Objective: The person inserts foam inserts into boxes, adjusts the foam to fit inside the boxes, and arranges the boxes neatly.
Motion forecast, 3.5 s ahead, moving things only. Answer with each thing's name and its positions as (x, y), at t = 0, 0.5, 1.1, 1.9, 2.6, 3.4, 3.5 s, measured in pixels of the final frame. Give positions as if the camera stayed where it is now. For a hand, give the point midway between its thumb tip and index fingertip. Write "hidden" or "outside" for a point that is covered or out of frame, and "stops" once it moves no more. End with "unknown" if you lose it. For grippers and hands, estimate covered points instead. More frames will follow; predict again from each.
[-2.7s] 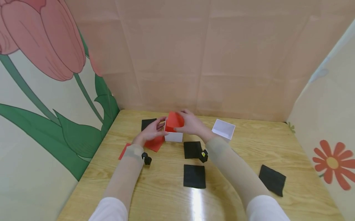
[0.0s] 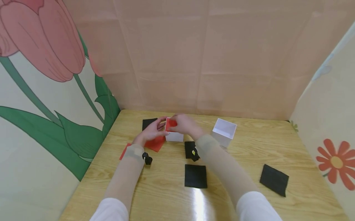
left hand: (174, 124) (175, 124) (174, 124) (174, 124) (174, 124) (164, 140) (164, 141)
right hand: (175, 126) (175, 127) (178, 121) (187, 124) stops

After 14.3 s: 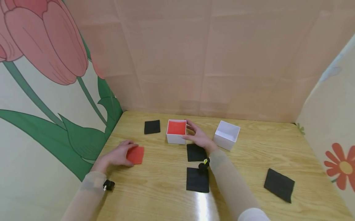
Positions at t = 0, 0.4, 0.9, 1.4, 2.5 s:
red foam square: (135, 155) (136, 153) (143, 148) (155, 140) (176, 127)
left hand: (143, 155) (144, 154) (151, 149) (163, 141) (182, 128)

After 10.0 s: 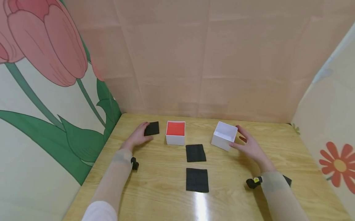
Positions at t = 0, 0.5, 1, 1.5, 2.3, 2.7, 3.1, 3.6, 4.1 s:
black foam square: (152, 128) (153, 128) (153, 129) (154, 131) (153, 128) (155, 121) (179, 120) (210, 130) (226, 135)
left hand: (157, 130) (159, 129) (160, 129) (160, 132) (160, 129) (164, 123) (188, 121) (218, 131) (233, 136)

